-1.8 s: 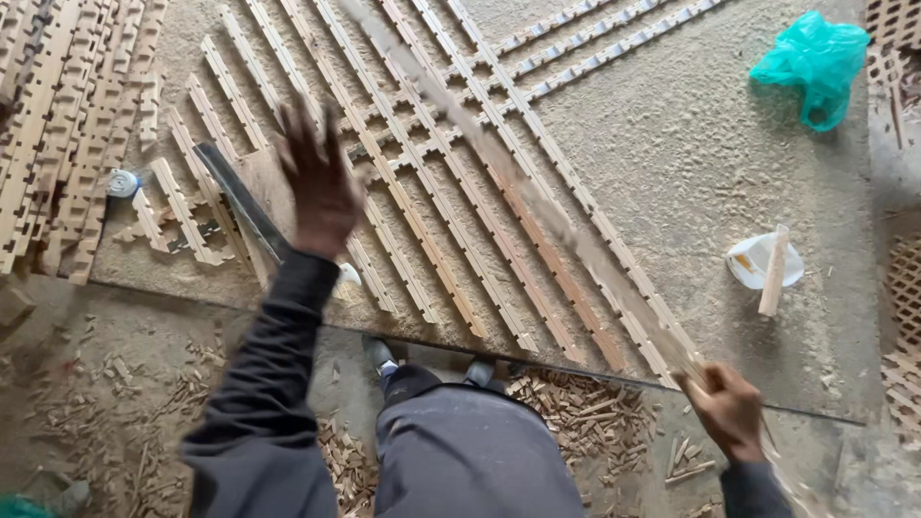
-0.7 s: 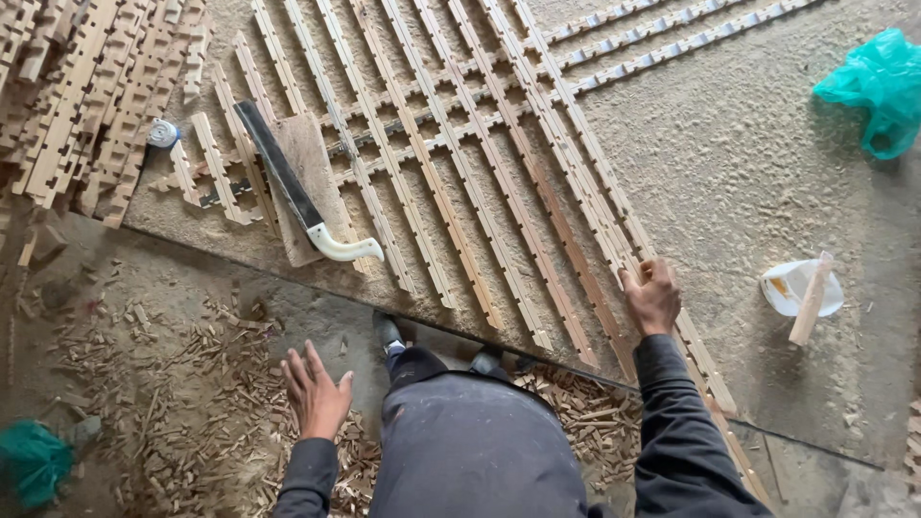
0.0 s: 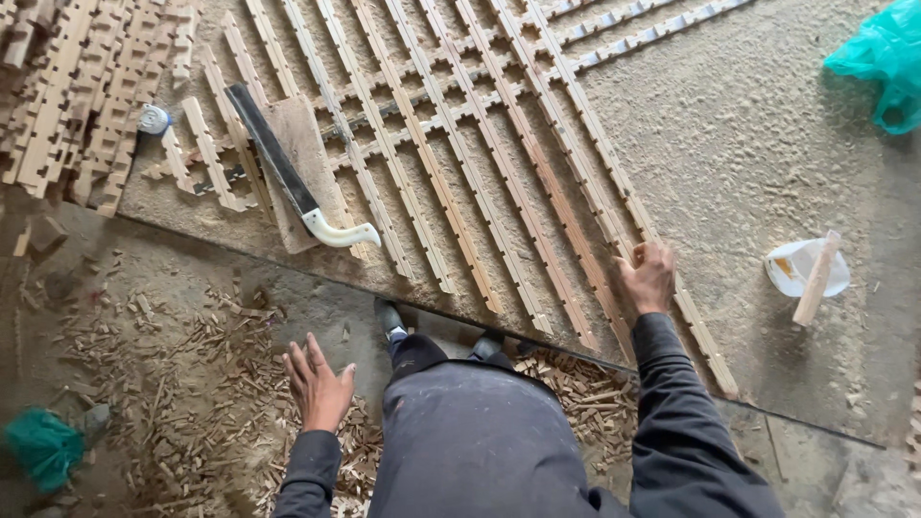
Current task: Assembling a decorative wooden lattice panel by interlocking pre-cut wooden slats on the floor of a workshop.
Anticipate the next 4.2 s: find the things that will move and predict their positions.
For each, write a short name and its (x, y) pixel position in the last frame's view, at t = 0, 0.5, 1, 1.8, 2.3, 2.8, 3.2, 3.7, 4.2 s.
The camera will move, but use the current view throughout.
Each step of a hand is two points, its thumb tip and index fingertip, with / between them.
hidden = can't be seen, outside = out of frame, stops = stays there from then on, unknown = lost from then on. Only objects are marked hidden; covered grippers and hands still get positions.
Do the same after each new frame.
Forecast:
long notched wooden slat: (590, 194) (619, 230) (620, 246) (580, 244) (391, 184) (279, 150) (294, 165) (317, 145) (314, 133)
hand saw with white handle: (294, 184) (294, 184) (294, 184) (294, 184) (294, 184) (294, 184) (318, 194) (421, 195) (336, 237)
left hand: (353, 368)/(305, 335) (364, 369)/(322, 338) (397, 341)/(362, 299) (382, 363)/(343, 325) (356, 323)/(322, 289) (313, 248)/(311, 237) (307, 244)/(308, 238) (341, 228)/(338, 223) (336, 180)/(320, 147)
right hand: (618, 259)/(635, 257) (729, 309)/(730, 307) (694, 400)/(711, 384) (666, 403)/(658, 410) (452, 316)/(447, 336) (300, 243)/(298, 266) (353, 259)/(345, 221) (404, 241)/(413, 218) (305, 296)/(330, 274)

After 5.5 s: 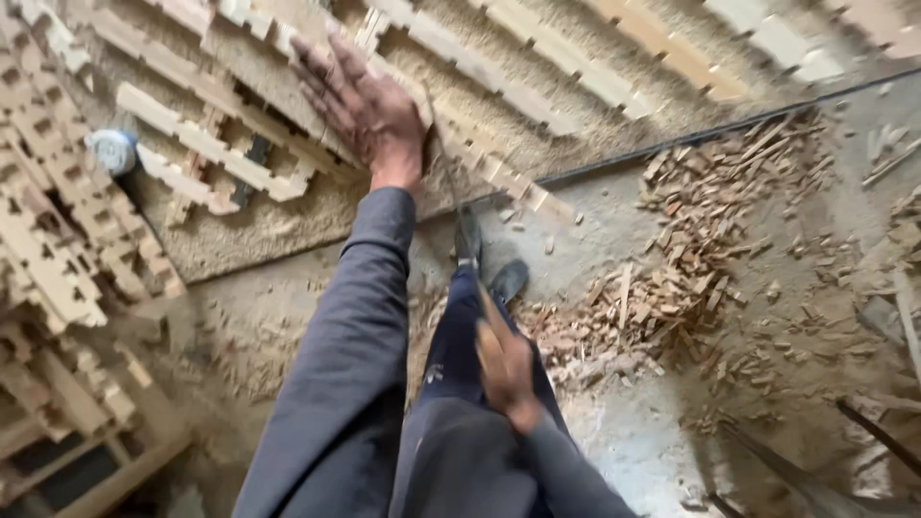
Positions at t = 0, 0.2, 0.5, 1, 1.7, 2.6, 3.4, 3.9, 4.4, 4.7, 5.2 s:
long notched wooden slat: (295, 35) (297, 48) (287, 41) (291, 49) (290, 43) outside (115, 1) outside outside outside outside
hand saw with white handle: (460, 216) (429, 117) (457, 220) (461, 227) (474, 138) (388, 36) stops
rectangular wooden block: (288, 75) (288, 75) (288, 75) (288, 75) (288, 75) (288, 75) (288, 75) (288, 75) (309, 127) (309, 112) (309, 110)
left hand: (367, 76)/(322, 31) (362, 82)/(319, 40) (369, 77)/(323, 32) (373, 72)/(326, 37) (368, 79)/(323, 37) (364, 69)/(318, 30) (216, 224)/(204, 207) (155, 123)/(31, 114) (342, 135)/(275, 128) (338, 120)/(264, 115) (345, 120)/(258, 111)
right hand: (486, 327)/(482, 290) (444, 192)/(446, 147) (481, 321)/(478, 288) (488, 333)/(487, 298) (507, 248)/(493, 203) (468, 182)/(442, 151) (307, 153)/(309, 96) (339, 94)/(350, 60) outside outside outside

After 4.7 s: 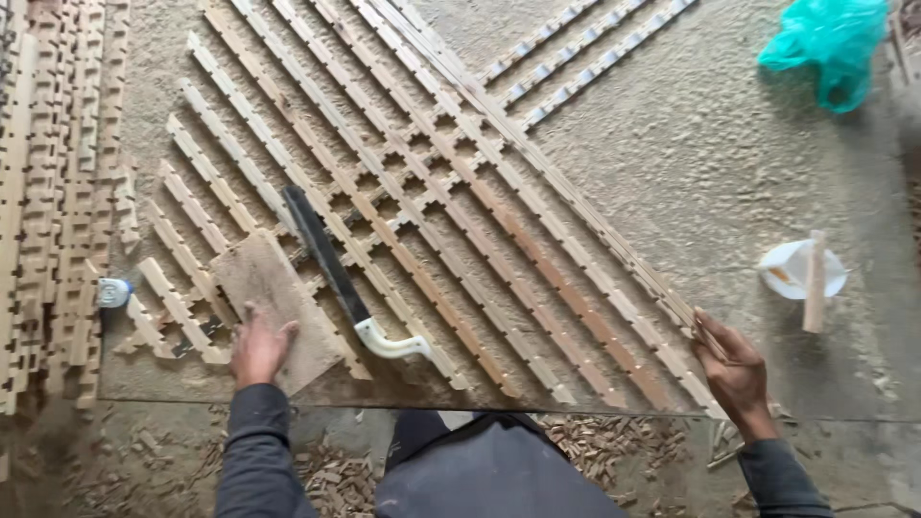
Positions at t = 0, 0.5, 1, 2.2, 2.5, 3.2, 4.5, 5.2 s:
long notched wooden slat: (544, 164) (583, 149) (581, 170) (588, 199) (587, 198) (567, 185) stops
rectangular wooden block: (278, 311) (275, 318) (271, 321) (270, 316) (262, 312) (501, 209) (509, 56) (500, 72)
left hand: (295, 322)/(247, 303) (295, 331)/(242, 309) (290, 332)/(239, 312) (307, 311)/(235, 313) (299, 311)/(210, 324) (560, 256)/(486, 225) (510, 285)/(462, 251) (508, 285)/(464, 251)
right hand: (697, 344)/(701, 313) (757, 351)/(765, 325) (753, 365)/(762, 337) (759, 387)/(770, 363) (779, 387)/(800, 372) (532, 294)/(541, 224) (544, 94)/(533, 42) (535, 107)/(517, 62)

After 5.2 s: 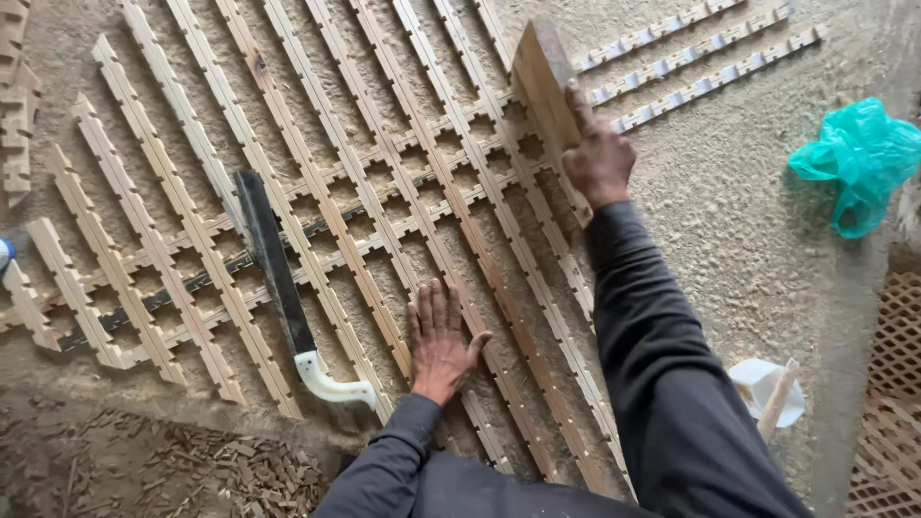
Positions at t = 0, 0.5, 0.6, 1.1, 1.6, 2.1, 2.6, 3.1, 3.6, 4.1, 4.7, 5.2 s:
hand saw with white handle: (292, 309) (292, 309) (292, 309) (292, 313) (305, 300) (368, 253) stops
rectangular wooden block: (550, 95) (558, 116) (558, 114) (517, 188) (501, 219) stops
blue and silver tape measure: (4, 253) (4, 253) (4, 253) (4, 253) (4, 253) (4, 253) (4, 253) (32, 245) (7, 271) outside (324, 515) (343, 503)
left hand: (493, 336)/(453, 288) (492, 335)/(455, 287) (491, 335)/(454, 288) (357, 350)/(293, 328) (341, 332)/(316, 327) (421, 290)/(414, 274) (133, 306)/(129, 300) (27, 286)/(62, 230) (34, 271)/(15, 256) outside/(315, 508) (331, 493)/(337, 471) (31, 427)/(30, 409)
right hand: (577, 145)/(573, 87) (589, 177)/(582, 115) (591, 175)/(583, 113) (542, 206)/(551, 172) (549, 285)/(560, 265) (521, 466)/(529, 453) (419, 516)/(421, 497) outside/(367, 516) outside/(382, 510) outside/(312, 479) outside (381, 459)/(384, 456)

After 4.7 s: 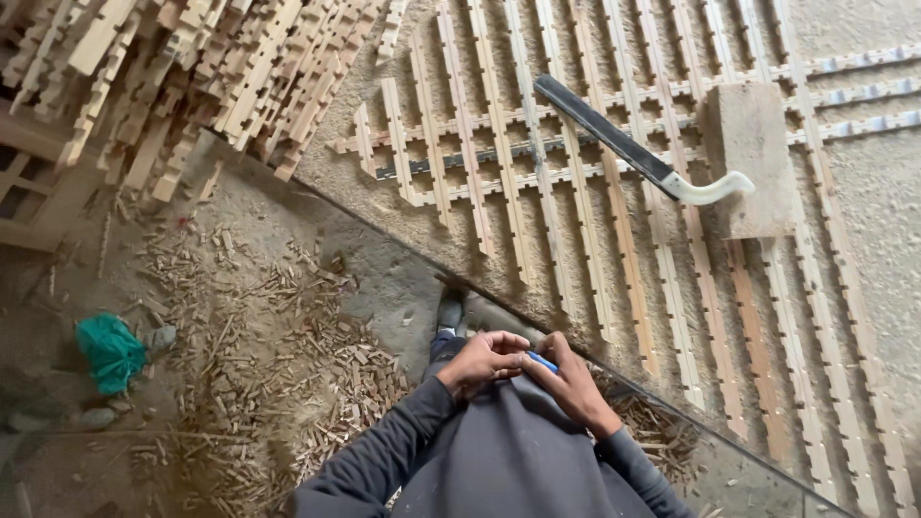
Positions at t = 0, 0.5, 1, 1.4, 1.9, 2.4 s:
blue and silver tape measure: (540, 361) (576, 344) (534, 273) (527, 271) (609, 345) (823, 501)
left hand: (526, 358)/(527, 347) (355, 209)/(348, 200) (355, 247)/(357, 250) (349, 247)/(351, 251) (381, 260)/(378, 259) (473, 272)/(430, 263)
right hand: (523, 359)/(541, 360) (580, 342)/(576, 344) (525, 272)/(528, 275) (518, 273)/(521, 277) (598, 344)/(603, 345) (806, 496)/(802, 491)

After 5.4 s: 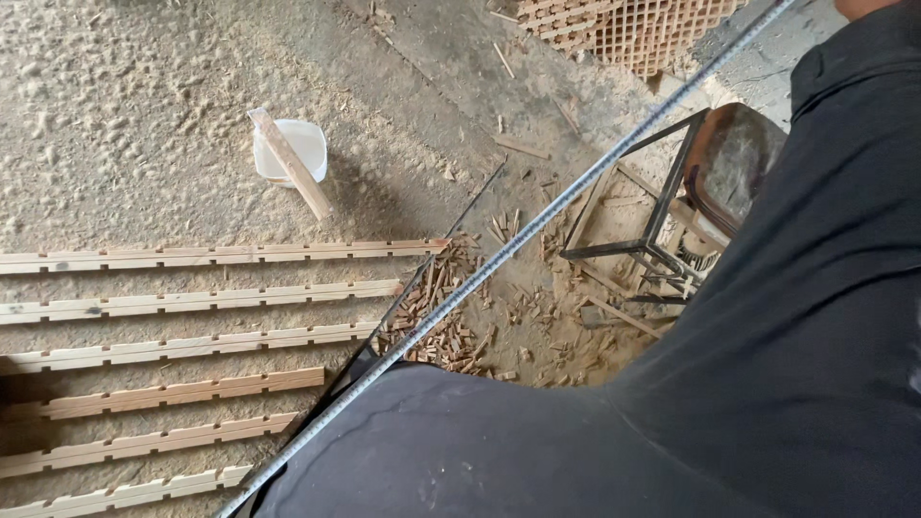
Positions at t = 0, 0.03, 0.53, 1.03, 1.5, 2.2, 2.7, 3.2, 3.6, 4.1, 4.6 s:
blue and silver tape measure: hidden hidden hidden (514, 196) (386, 334) (315, 490) outside outside outside outside outside

